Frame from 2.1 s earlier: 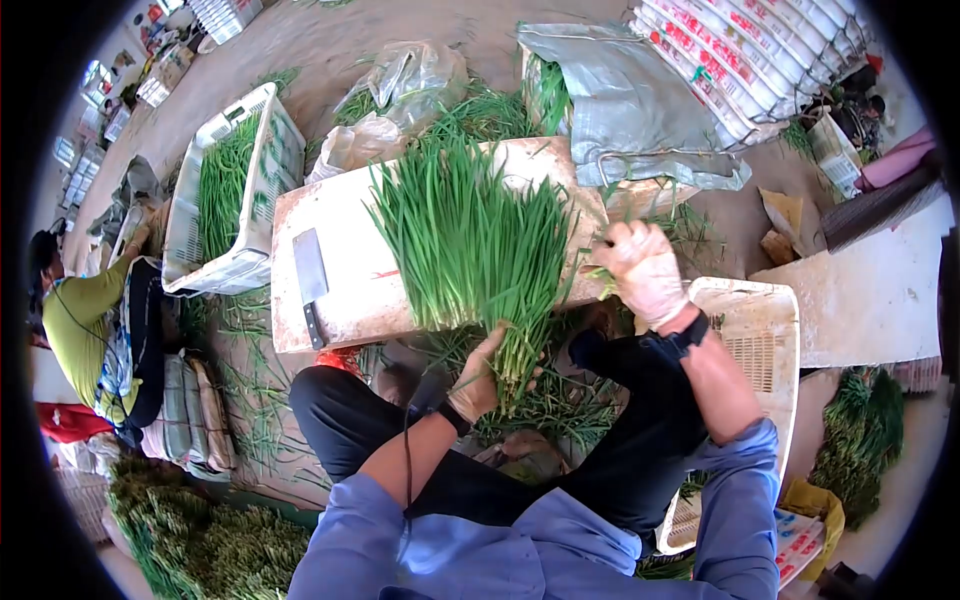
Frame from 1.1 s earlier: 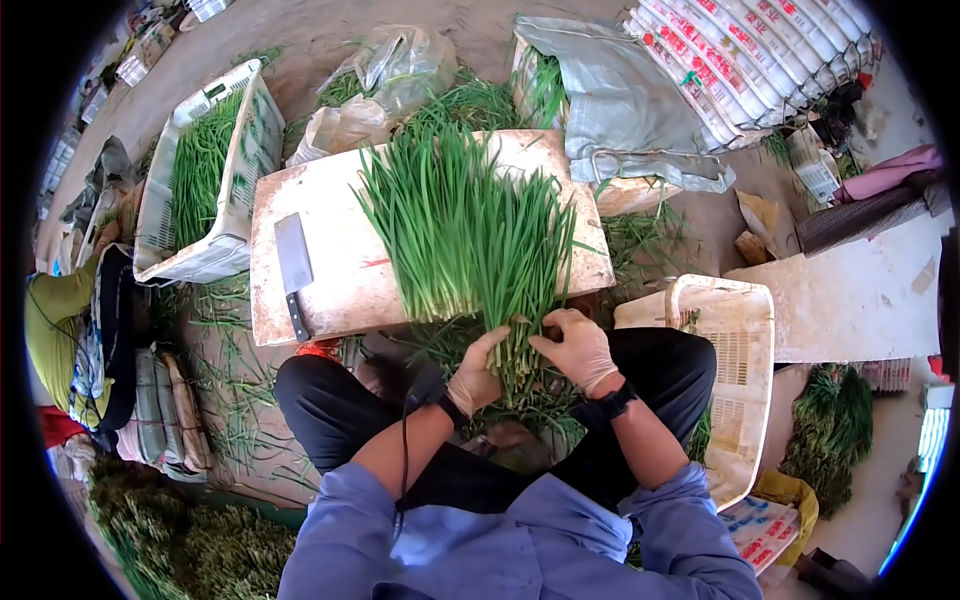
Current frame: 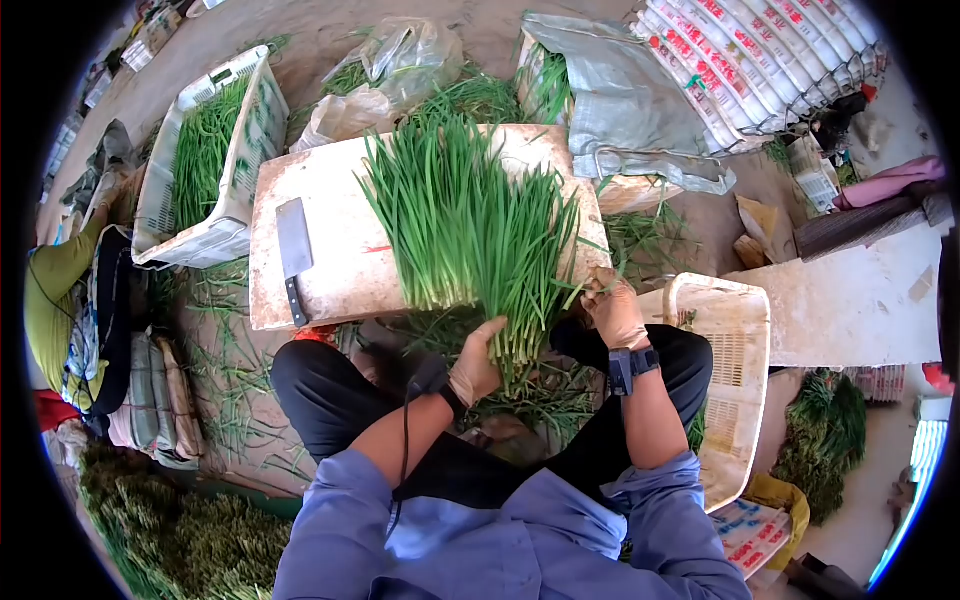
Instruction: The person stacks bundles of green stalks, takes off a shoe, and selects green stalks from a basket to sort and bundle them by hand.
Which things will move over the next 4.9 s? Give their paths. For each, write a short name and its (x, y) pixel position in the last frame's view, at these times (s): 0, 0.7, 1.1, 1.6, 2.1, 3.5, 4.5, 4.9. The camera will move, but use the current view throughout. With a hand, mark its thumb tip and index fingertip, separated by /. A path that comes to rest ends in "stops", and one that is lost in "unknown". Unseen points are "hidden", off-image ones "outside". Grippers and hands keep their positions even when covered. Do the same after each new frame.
bunch of green stalks: (526, 270) (523, 270) (521, 270) (520, 271) (528, 275) (582, 190) (590, 193) (575, 180)
left hand: (500, 320)/(531, 324) (502, 321)/(527, 322) (519, 335)/(529, 331) (524, 345)/(530, 328) (527, 347)/(530, 337) (600, 258)/(599, 214) (585, 227)/(582, 181) (582, 230)/(557, 167)
right hand: (606, 269)/(600, 269) (541, 321)/(554, 328) (514, 353)/(532, 353) (522, 325)/(551, 300) (580, 285)/(599, 280) (568, 259)/(585, 201) (570, 221)/(573, 196) (551, 233)/(565, 196)

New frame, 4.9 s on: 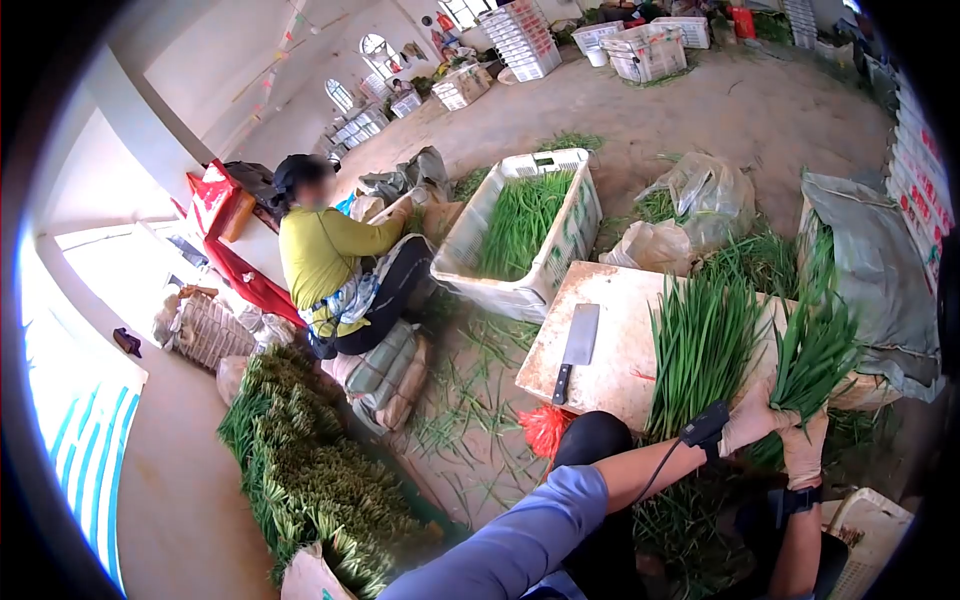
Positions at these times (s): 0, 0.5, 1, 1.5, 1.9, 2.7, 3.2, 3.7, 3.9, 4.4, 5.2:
bunch of green stalks: (807, 372) (740, 431) (654, 463) (586, 502) (576, 474) (584, 460) (595, 474) (591, 455) (587, 455) (603, 466) (652, 471)
left hand: (795, 420)/(797, 357) (742, 474)/(765, 430) (651, 463)/(660, 449) (561, 490)/(568, 477) (557, 459)/(563, 448) (567, 444)/(573, 429) (572, 448)/(576, 436) (578, 444)/(582, 430) (571, 440)/(574, 427) (584, 443)/(588, 430) (663, 440)/(679, 436)
right hand: (774, 415)/(797, 385) (718, 467)/(743, 425) (754, 494)/(780, 451) (629, 569)/(640, 538) (706, 535)/(710, 532) (677, 557)/(683, 548) (644, 571)/(638, 556) (640, 557)/(643, 551) (637, 574)/(649, 569) (656, 563)/(655, 548) (632, 527)/(650, 505)

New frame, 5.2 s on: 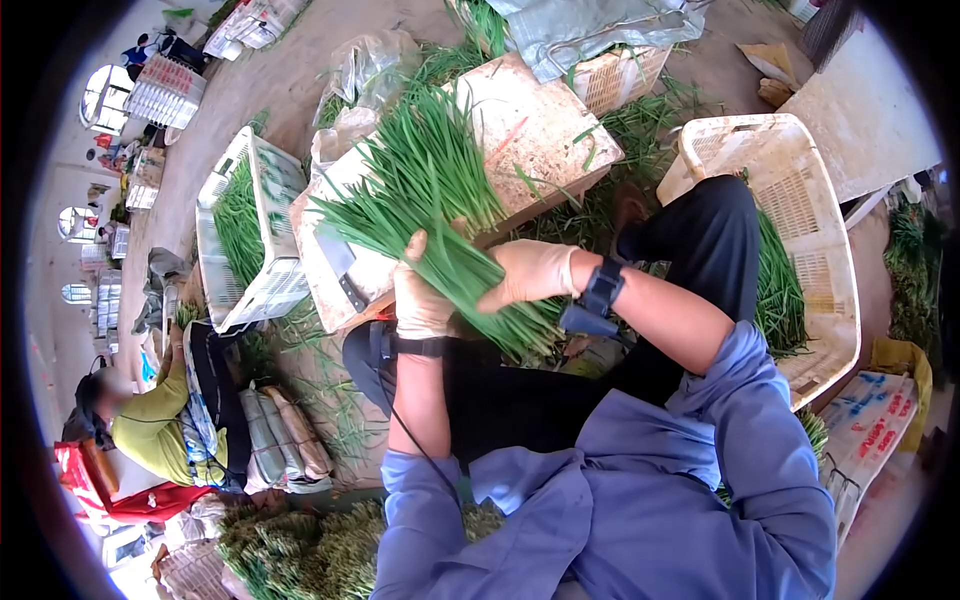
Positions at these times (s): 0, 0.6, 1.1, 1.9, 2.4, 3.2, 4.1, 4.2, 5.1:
bunch of green stalks: (442, 262) (417, 269) (402, 270) (398, 263) (384, 270) (411, 284) (365, 279) (353, 285) (364, 282)
left hand: (420, 232)/(438, 219) (389, 249)/(389, 208) (370, 258)/(364, 221) (380, 245)/(371, 217) (356, 257)/(341, 230) (406, 271)/(410, 245) (346, 268)/(343, 252) (325, 274)/(322, 259) (342, 278)/(333, 257)
right hand: (479, 317)/(483, 289) (523, 312)/(516, 302) (513, 293)/(530, 305) (507, 290)/(504, 268) (565, 299)/(570, 303) (642, 76)/(625, 78) (552, 208)/(553, 217) (586, 266)/(590, 259) (523, 301)/(488, 300)

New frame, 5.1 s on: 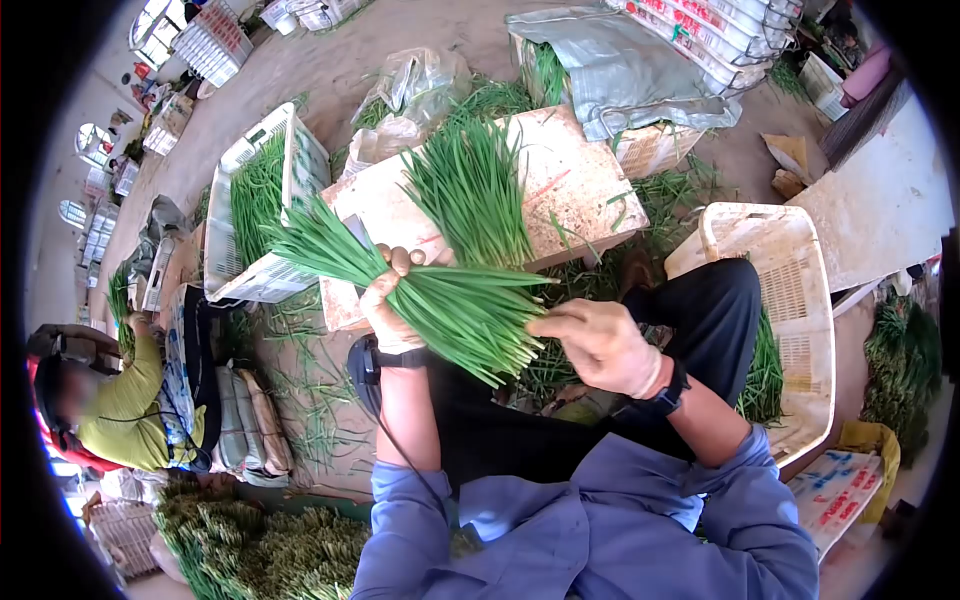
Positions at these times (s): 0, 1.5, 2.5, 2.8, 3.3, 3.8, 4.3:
left hand: (392, 277)/(387, 254) (395, 255)/(396, 252) (397, 257)/(392, 253) (359, 258)/(369, 256) (387, 254)/(401, 257) (409, 257)/(406, 247) (416, 259)/(411, 246)
right hand: (567, 336)/(542, 328) (511, 359)/(506, 360) (542, 334)/(538, 349) (610, 346)/(612, 340) (524, 325)/(522, 339) (527, 319)/(529, 312) (533, 344)/(540, 331)

